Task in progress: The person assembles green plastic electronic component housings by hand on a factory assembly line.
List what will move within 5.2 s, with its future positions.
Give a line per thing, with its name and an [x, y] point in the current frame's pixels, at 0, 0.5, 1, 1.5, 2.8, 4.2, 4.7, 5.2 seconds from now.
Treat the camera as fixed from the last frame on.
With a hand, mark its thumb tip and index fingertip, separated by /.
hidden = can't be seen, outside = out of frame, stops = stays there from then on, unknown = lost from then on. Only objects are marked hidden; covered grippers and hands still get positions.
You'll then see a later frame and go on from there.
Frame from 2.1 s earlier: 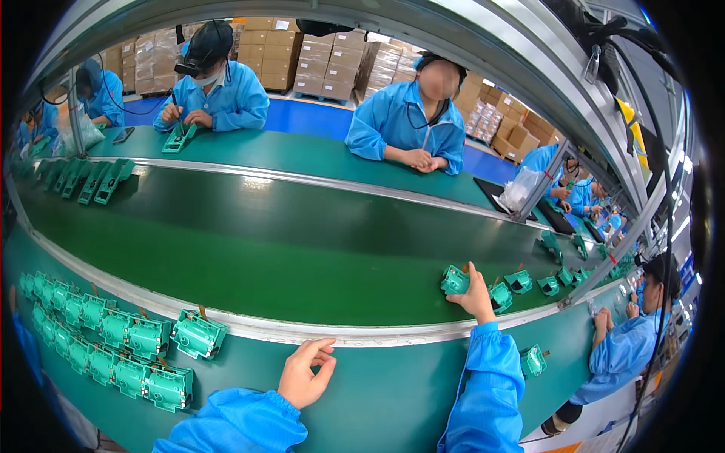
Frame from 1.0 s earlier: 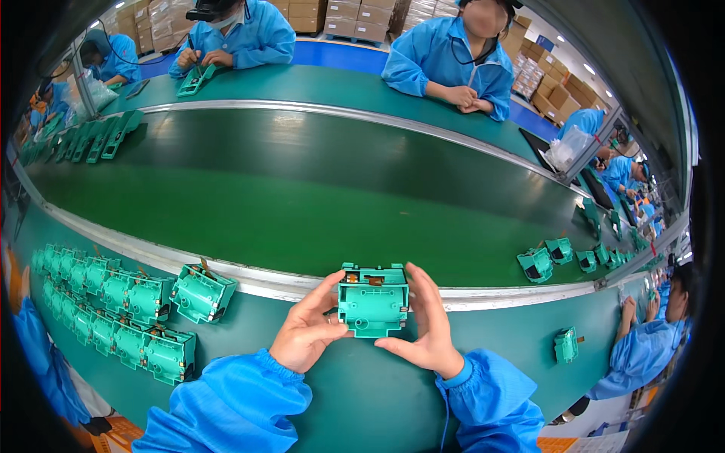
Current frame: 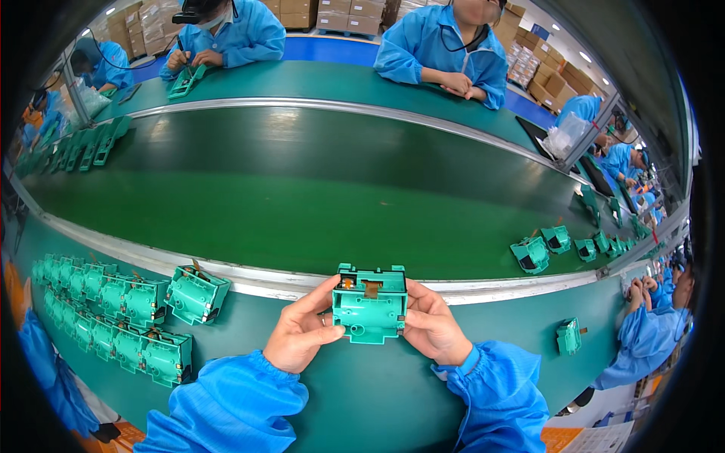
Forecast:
green plastic housing: [369, 304] [376, 308] [372, 301] [346, 315] [302, 357] [211, 341] stops
green plastic housing: [529, 255] [529, 255] [529, 255] [529, 255] [529, 255] [372, 298] [373, 303] [375, 311]
left hand: [342, 333]/[337, 275] [346, 342]/[347, 294] [347, 328]/[340, 279] [311, 316]/[356, 293] [302, 385]/[293, 330] [367, 341]/[331, 275] [360, 344]/[334, 277] [363, 343]/[338, 278]
right hand: [403, 313]/[387, 275] [413, 304]/[394, 284] [406, 310]/[394, 277] [372, 366]/[402, 303] [383, 342]/[408, 284] [397, 331]/[410, 278] [408, 320]/[405, 279] [411, 324]/[396, 290]

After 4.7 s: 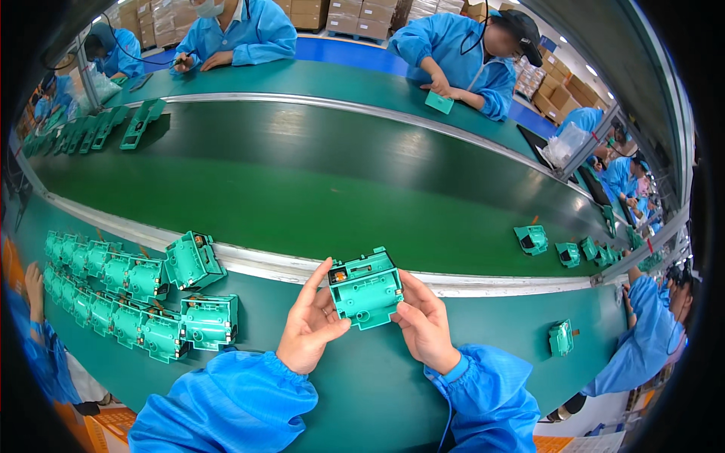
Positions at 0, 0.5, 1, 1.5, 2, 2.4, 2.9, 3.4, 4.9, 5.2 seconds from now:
green plastic housing: [366, 290] [367, 298] [373, 305] [377, 305] [363, 307] [352, 324] [352, 321] [255, 336] [178, 364] [178, 364]
green plastic housing: [194, 260] [194, 260] [194, 260] [194, 260] [194, 260] [194, 260] [194, 260] [194, 260] [222, 283] [220, 286]
left hand: [351, 325]/[330, 261] [354, 324]/[333, 262] [360, 329]/[344, 270] [357, 332]/[329, 272] [355, 329]/[348, 275] [304, 302]/[370, 299] [360, 335]/[350, 294] [295, 343]/[256, 312] [215, 303]/[241, 254] [227, 298]/[233, 250]
right hand: [398, 306]/[397, 268] [400, 310]/[387, 278] [406, 302]/[381, 288] [415, 295]/[388, 281] [386, 327]/[380, 294] [362, 368]/[395, 287] [372, 351]/[404, 282] [371, 338]/[386, 294] [370, 338]/[379, 309] [369, 338]/[378, 310]

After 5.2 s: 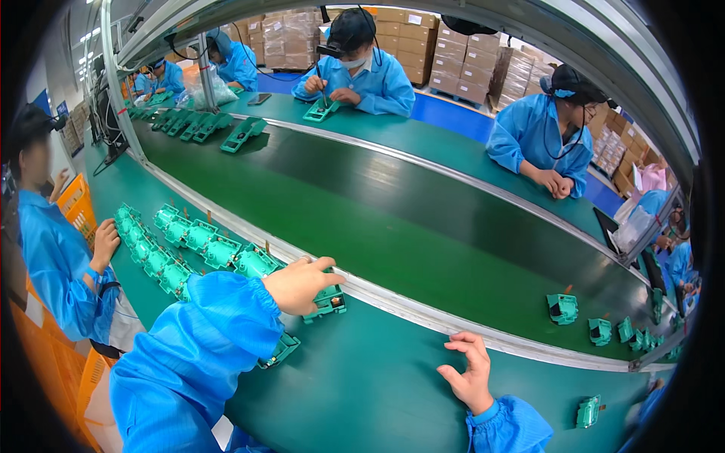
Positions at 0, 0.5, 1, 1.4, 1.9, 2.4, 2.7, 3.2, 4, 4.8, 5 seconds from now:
green plastic housing: [322, 297] [301, 296] [257, 265] [261, 272] stops
green plastic housing: [562, 308] [562, 308] [562, 308] [562, 308] [523, 303] [453, 332] [447, 329] [448, 336] [453, 345] [442, 343] [439, 344]
left hand: [324, 308]/[342, 272] [317, 320]/[307, 274] [275, 285]/[271, 238] [341, 358]/[347, 340] [430, 377]/[434, 346] [419, 349]/[413, 302] [416, 351]/[417, 301] [415, 363]/[421, 305] [416, 372]/[425, 314] [422, 360]/[419, 317] [426, 368]/[420, 318]
right hand: [434, 370]/[448, 348] [433, 371]/[447, 350] [424, 366]/[438, 344] [541, 313]/[580, 301] [504, 321]/[547, 296] [451, 367]/[482, 331] [458, 361]/[470, 339] [465, 356]/[470, 328] [471, 354]/[462, 330] [456, 357]/[466, 329] [449, 363]/[463, 329]

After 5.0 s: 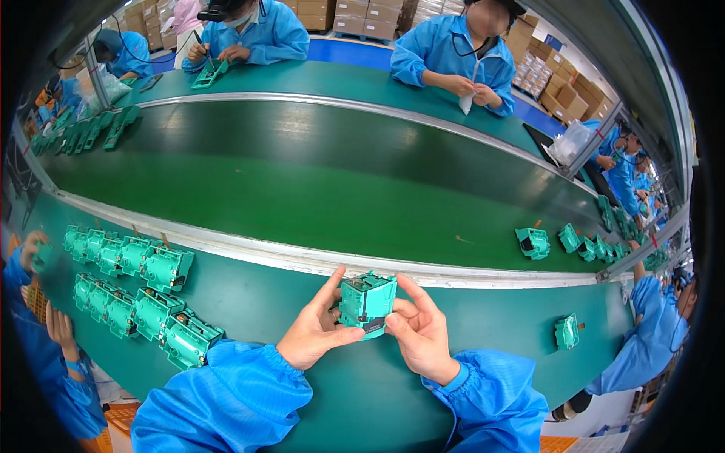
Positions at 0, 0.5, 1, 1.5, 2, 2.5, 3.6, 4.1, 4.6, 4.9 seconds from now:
green plastic housing: [156, 314] [156, 314] [156, 314] [156, 314] [153, 324] [145, 330] [78, 303] hidden hidden hidden
green plastic housing: [190, 340] [190, 340] [195, 341] [199, 342] [198, 350] [192, 351] [101, 324] stops
green plastic housing: [367, 304] [282, 303] [201, 279] [199, 285] [199, 285] [199, 285] [199, 276] [139, 275] [138, 286] [138, 286]
green plastic housing: [532, 242] [532, 242] [532, 242] [532, 242] [532, 242] [532, 242] [532, 242] [532, 242] [505, 238] [440, 233]
left hand: [364, 332]/[344, 272] [305, 329]/[276, 280] [224, 304]/[193, 255] [224, 353]/[197, 314] [230, 369]/[185, 321] [219, 365]/[171, 328] [230, 295]/[222, 259] [154, 294]/[145, 245] [296, 302]/[303, 260] [375, 299]/[373, 253]
right hand: [390, 319]/[396, 275] [394, 316]/[396, 291] [387, 317]/[385, 303] [388, 316]/[386, 307] [387, 315]/[387, 310] [386, 313]/[386, 309] [385, 316]/[384, 309] [370, 317]/[367, 307] [496, 246]/[538, 232] [437, 255]/[482, 217]

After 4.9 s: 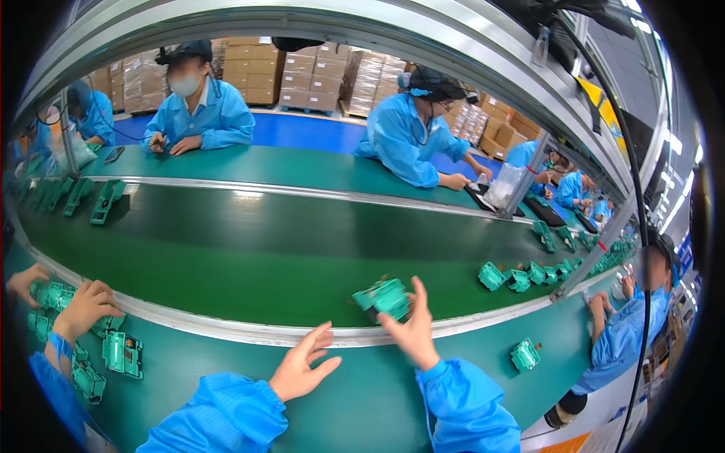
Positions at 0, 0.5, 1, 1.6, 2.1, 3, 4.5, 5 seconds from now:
green plastic housing: [383, 300] [326, 326] [327, 322] [329, 326] [335, 332] [333, 327] [188, 370] [173, 370]
left hand: [333, 360]/[326, 323] [304, 338]/[298, 301] [308, 342]/[305, 303] [311, 349]/[308, 306] [316, 356]/[312, 310] [314, 354]/[309, 316] [203, 395]/[179, 353] [191, 388]/[154, 355]
right hand: [383, 318]/[420, 280] [357, 330]/[352, 310] [355, 333]/[350, 308] [358, 330]/[346, 314] [360, 327]/[346, 320] [360, 326]/[341, 313] [335, 352]/[332, 345] unknown

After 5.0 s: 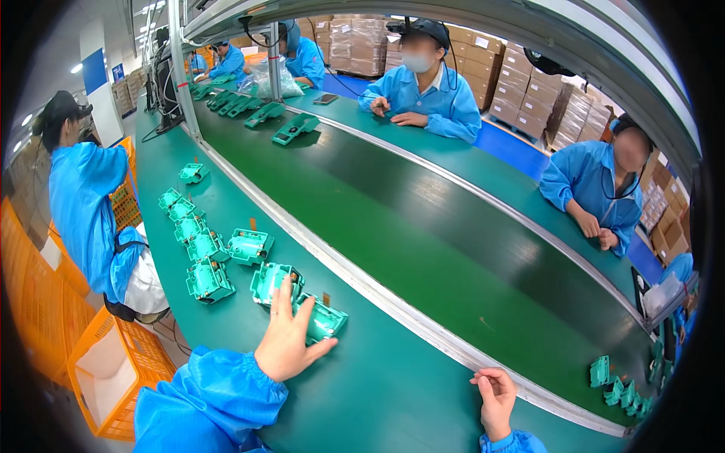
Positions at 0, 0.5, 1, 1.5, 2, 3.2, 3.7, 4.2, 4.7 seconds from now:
green plastic housing: [275, 285] [281, 288] [286, 259] [266, 243] stops
green plastic housing: [321, 319] [330, 324] [330, 324] [335, 324] [290, 265] stops
green plastic housing: [599, 371] [599, 371] [599, 371] [599, 371] [599, 371] [531, 326] [502, 320] [507, 341] [515, 340]
left hand: [329, 344]/[314, 299] [287, 313]/[288, 297] [296, 272]/[288, 251] [342, 340]/[342, 303] [316, 292]/[330, 255] [461, 373]/[474, 353] [460, 355]/[459, 319] [470, 357]/[472, 315] [469, 349]/[478, 316]

